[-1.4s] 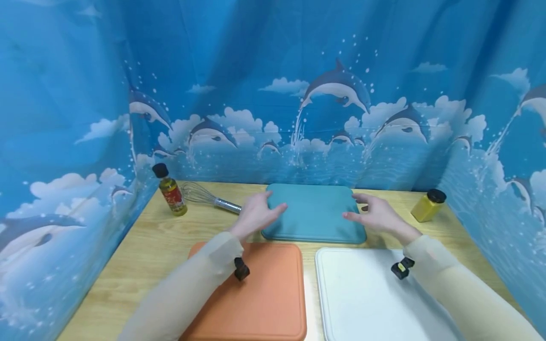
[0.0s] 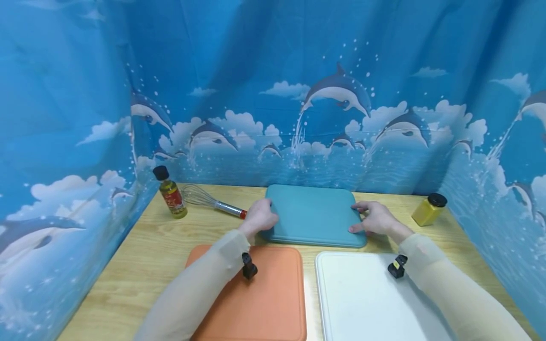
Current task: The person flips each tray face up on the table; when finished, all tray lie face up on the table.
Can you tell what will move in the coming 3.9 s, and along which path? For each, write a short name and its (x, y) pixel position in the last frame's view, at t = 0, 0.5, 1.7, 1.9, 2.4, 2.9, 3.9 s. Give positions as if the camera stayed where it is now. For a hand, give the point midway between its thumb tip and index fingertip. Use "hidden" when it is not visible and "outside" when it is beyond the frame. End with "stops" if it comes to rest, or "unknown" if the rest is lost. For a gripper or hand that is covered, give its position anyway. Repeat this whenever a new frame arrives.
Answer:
teal tray: (314, 214) (314, 214) (313, 204) (313, 201) (316, 199) (327, 198) (338, 199)
left hand: (271, 210) (266, 202) (274, 175) (277, 168) (285, 161) (298, 153) (315, 140)
right hand: (351, 219) (353, 219) (348, 215) (346, 216) (338, 197) (321, 169) (312, 166)

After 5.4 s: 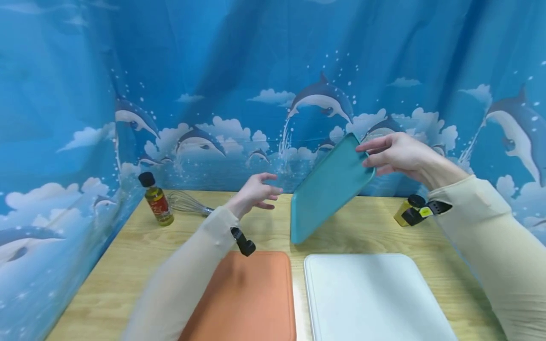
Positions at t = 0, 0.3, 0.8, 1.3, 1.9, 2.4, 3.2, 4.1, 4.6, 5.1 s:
teal tray: (329, 189) (326, 185) (320, 192) (313, 203) (311, 218) (309, 220) stops
left hand: (280, 183) (274, 194) (268, 196) (261, 197) (260, 206) (261, 208) (247, 227) (194, 256) (190, 260) (178, 263)
right hand: (360, 154) (365, 157) (364, 171) (359, 193) (353, 218) (353, 223) (327, 227) (286, 280) (284, 285) (285, 287)

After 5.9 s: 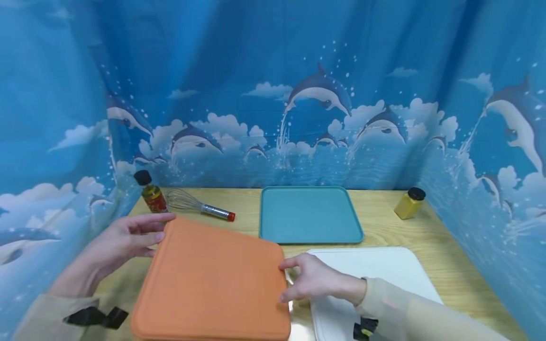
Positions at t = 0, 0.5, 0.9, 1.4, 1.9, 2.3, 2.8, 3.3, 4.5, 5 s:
orange tray: (218, 281) (217, 277) (221, 273) (233, 270) (255, 264) (278, 259) (290, 258) (276, 251) (259, 241) (244, 255)
left hand: (169, 225) (176, 211) (188, 201) (207, 193) (239, 183) (267, 177) (286, 171) (284, 174) (205, 227) (186, 238)
right hand: (278, 284) (269, 282) (263, 281) (270, 250) (279, 210) (272, 198) (279, 204) (294, 208) (308, 212) (298, 229)

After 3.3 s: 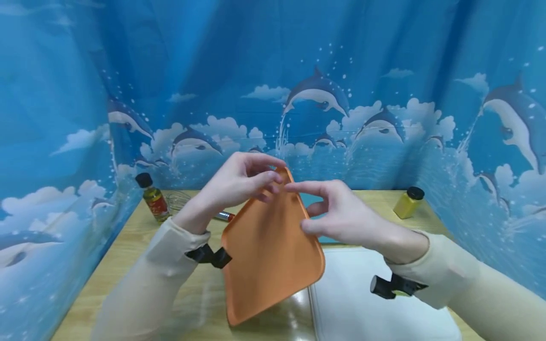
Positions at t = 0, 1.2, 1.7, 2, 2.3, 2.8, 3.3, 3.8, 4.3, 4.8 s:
orange tray: (273, 248) (255, 236) (243, 249) (237, 264) (229, 277) (225, 286) (224, 285) (225, 285) (219, 276) (219, 276)
left hand: (282, 174) (205, 228) (186, 239) (178, 248) (176, 257) (172, 267) (170, 269) (170, 268) (221, 255) (308, 267)
right hand: (292, 207) (306, 211) (296, 228) (289, 242) (281, 261) (274, 277) (274, 275) (276, 275) (309, 253) (369, 245)

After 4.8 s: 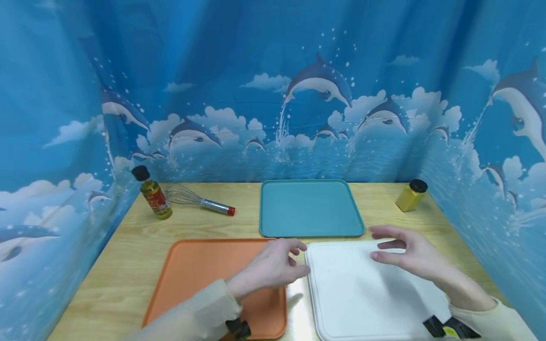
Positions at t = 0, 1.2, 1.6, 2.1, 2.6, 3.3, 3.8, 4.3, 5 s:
white tray: (373, 289) (373, 289) (376, 283) (374, 277) (373, 270) (380, 262) (390, 261) (401, 259) (415, 255)
left hand: (308, 261) (324, 262) (315, 252) (315, 236) (321, 222) (339, 201) (350, 194) (368, 182) (381, 178)
right hand: (371, 240) (412, 263) (411, 263) (410, 261) (405, 254) (401, 252) (390, 229) (375, 225) (390, 217)

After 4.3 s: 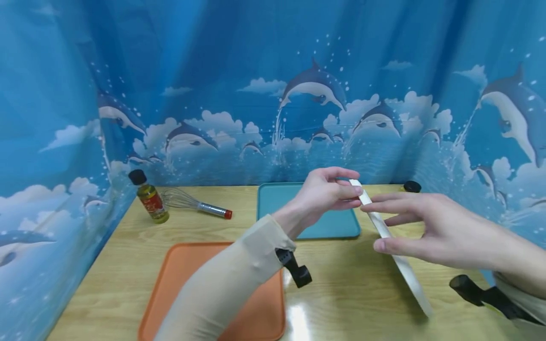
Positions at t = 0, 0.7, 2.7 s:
white tray: (395, 257) (410, 253) (425, 233)
left hand: (363, 183) (375, 180) (336, 240)
right hand: (370, 226) (384, 218) (480, 193)

